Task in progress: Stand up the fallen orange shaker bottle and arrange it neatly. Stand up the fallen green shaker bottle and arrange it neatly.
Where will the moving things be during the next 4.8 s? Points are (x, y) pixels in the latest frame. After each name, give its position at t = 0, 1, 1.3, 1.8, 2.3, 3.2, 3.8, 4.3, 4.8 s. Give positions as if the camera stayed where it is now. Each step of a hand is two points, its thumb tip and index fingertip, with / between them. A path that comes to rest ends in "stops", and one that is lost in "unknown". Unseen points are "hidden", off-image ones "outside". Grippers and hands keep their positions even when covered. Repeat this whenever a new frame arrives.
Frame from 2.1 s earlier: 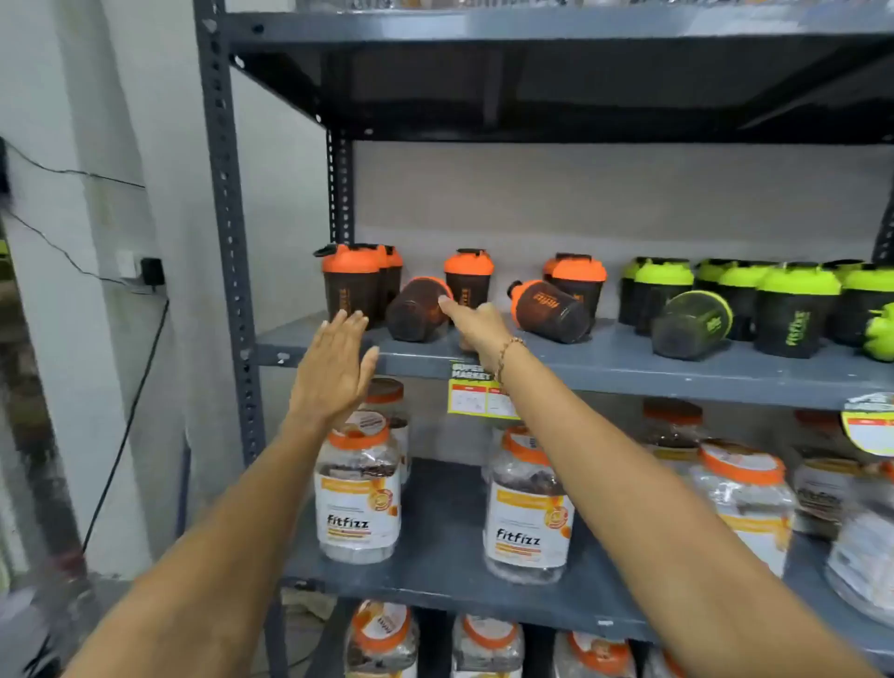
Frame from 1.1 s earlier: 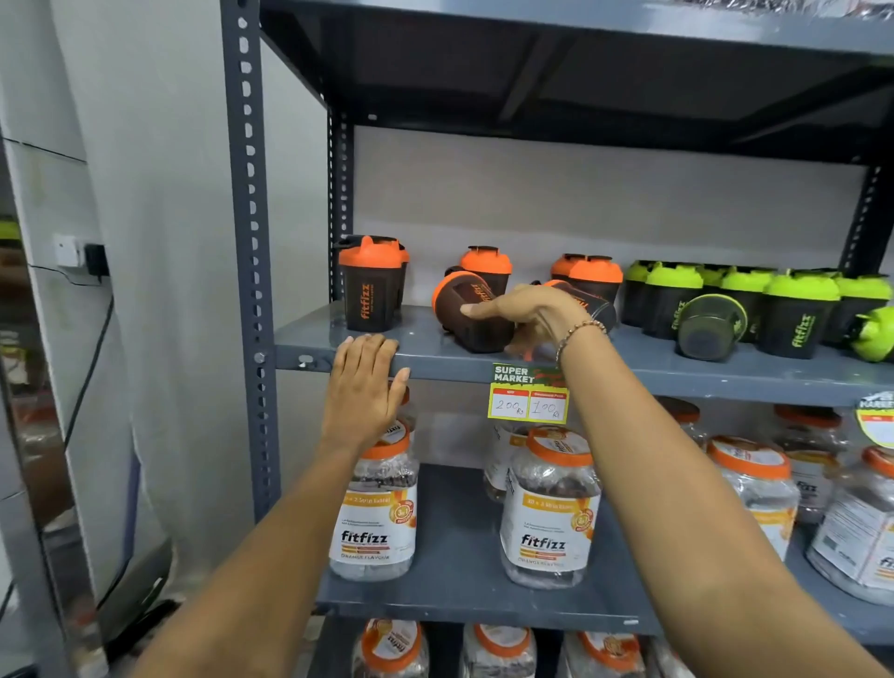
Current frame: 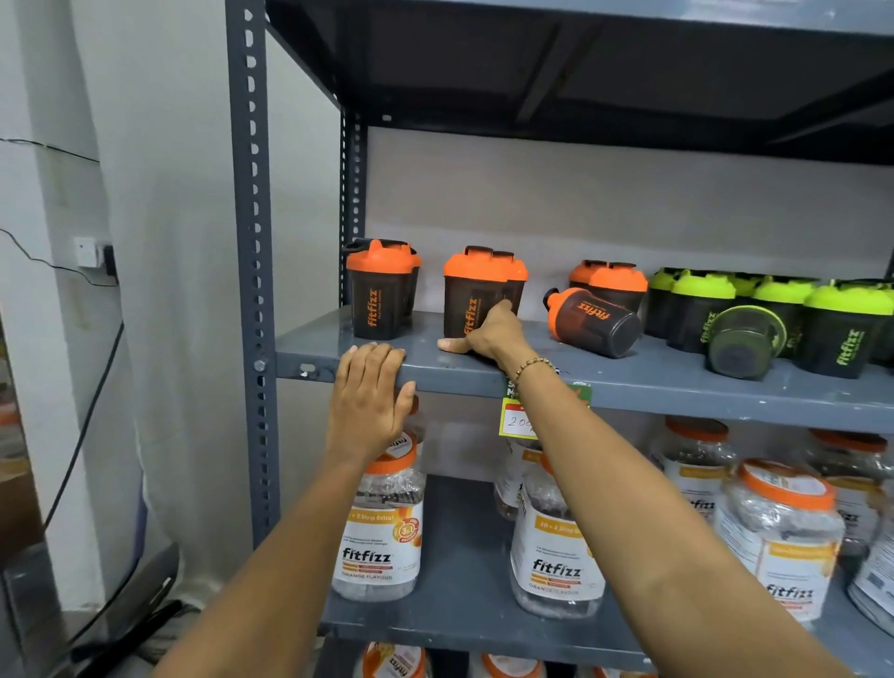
black shaker bottle with green lid and loop: (745, 341) (745, 341) (745, 341) (745, 341) (745, 341) (744, 344) (742, 346) (730, 317) (701, 315)
left hand: (406, 380)/(394, 353) (522, 385)/(498, 373) (521, 386)/(497, 372) (520, 386)/(498, 371) (522, 386)/(500, 372) (696, 403)/(662, 388) (697, 403)/(667, 387) (655, 394)/(622, 382) (651, 392)/(619, 379)
right hand: (438, 340)/(493, 314) (594, 318)/(624, 323) (600, 295)/(599, 307) (573, 353)/(579, 331) (570, 356)/(587, 328) (775, 306)/(770, 348) (743, 334)/(786, 330) (756, 319)/(737, 333) (691, 363)/(693, 339)

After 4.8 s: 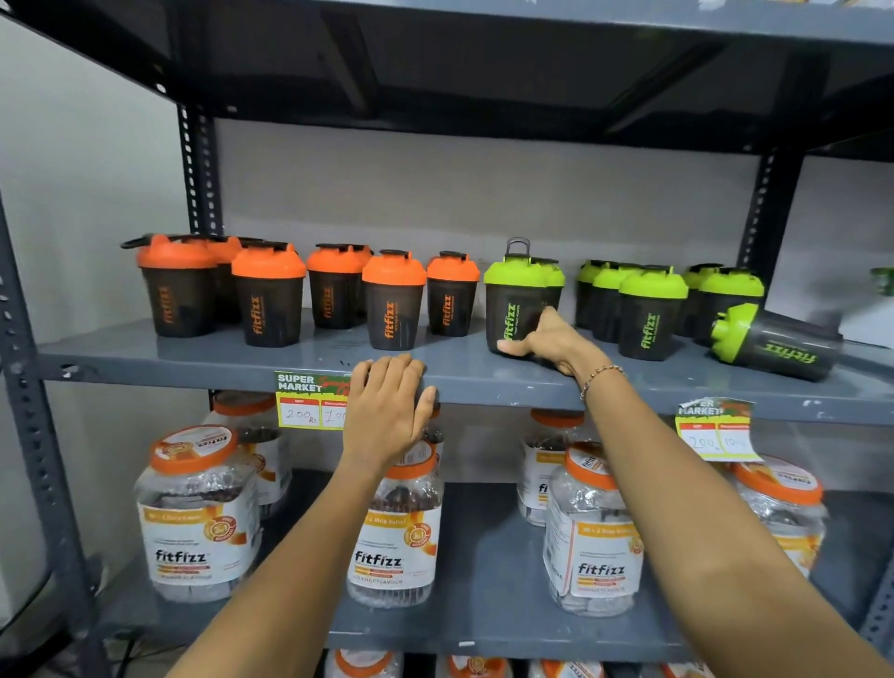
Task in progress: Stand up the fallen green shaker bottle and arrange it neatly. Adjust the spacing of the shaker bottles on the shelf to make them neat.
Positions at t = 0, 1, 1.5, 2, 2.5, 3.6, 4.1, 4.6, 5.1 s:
black shaker bottle with green lid: (777, 343) (777, 343) (733, 338) (729, 295) (697, 313) (730, 317) (724, 314) (727, 315) (746, 317)
left hand: (427, 381)/(410, 370) (596, 401)/(580, 384) (652, 398)/(623, 384) (656, 397)/(625, 383) (656, 396)/(629, 382) (679, 350)/(620, 323) (672, 353)/(619, 324) (675, 354)/(623, 325) (614, 342)/(594, 340)
right hand: (489, 351)/(514, 327) (672, 334)/(667, 323) (819, 376)/(814, 334) (769, 334)/(768, 327) (730, 364)/(736, 335) (755, 355)/(792, 330) (748, 351)/(783, 331) (750, 354)/(781, 336) (718, 347)/(717, 348)

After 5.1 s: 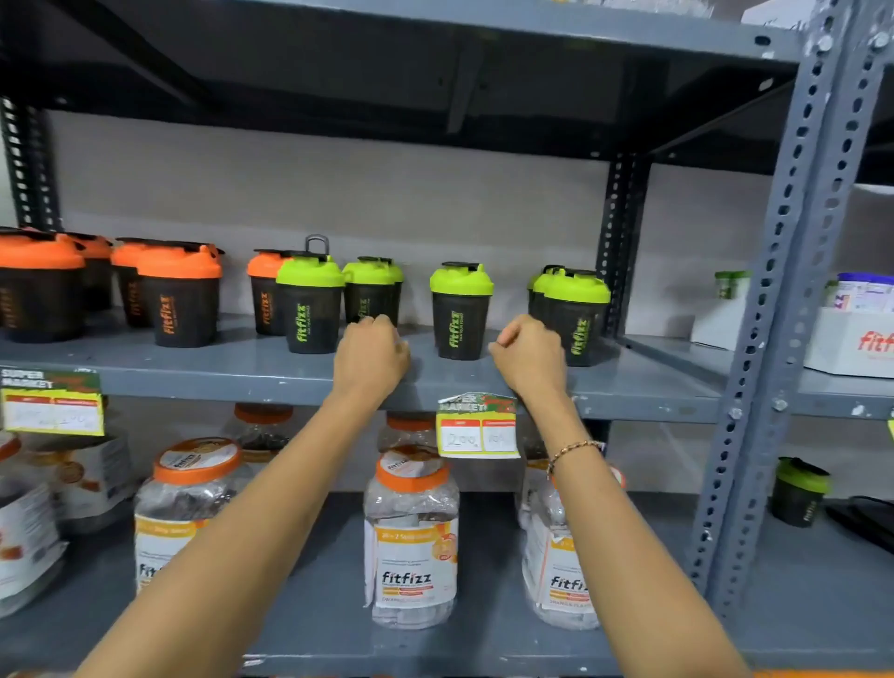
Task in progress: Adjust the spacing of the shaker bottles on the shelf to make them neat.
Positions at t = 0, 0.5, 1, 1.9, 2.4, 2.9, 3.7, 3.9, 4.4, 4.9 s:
black shaker bottle with orange lid: (39, 288) (39, 288) (39, 288) (39, 288) (39, 288) (39, 288) (39, 288) (52, 286) (93, 287) (103, 288)
black shaker bottle with orange lid: (182, 295) (177, 289) (195, 291) (250, 293) (249, 294) (247, 293) stops
black shaker bottle with green lid and loop: (310, 303) (311, 302) (327, 303) (350, 303) (348, 303) (346, 299) (340, 305) stops
left hand: (398, 337)/(386, 336) (201, 332)/(113, 293) (224, 329)/(160, 302) (267, 341)/(224, 309) (260, 342)/(224, 313) (258, 344)/(226, 316) outside outside outside outside
right hand: (497, 343)/(497, 344) (286, 319)/(346, 307) (290, 338)/(357, 318) (310, 345)/(377, 324) (317, 344)/(377, 325) (314, 345)/(375, 326) (1, 304)/(71, 301) outside/(80, 298) (14, 325)/(90, 303) (31, 323)/(99, 304)

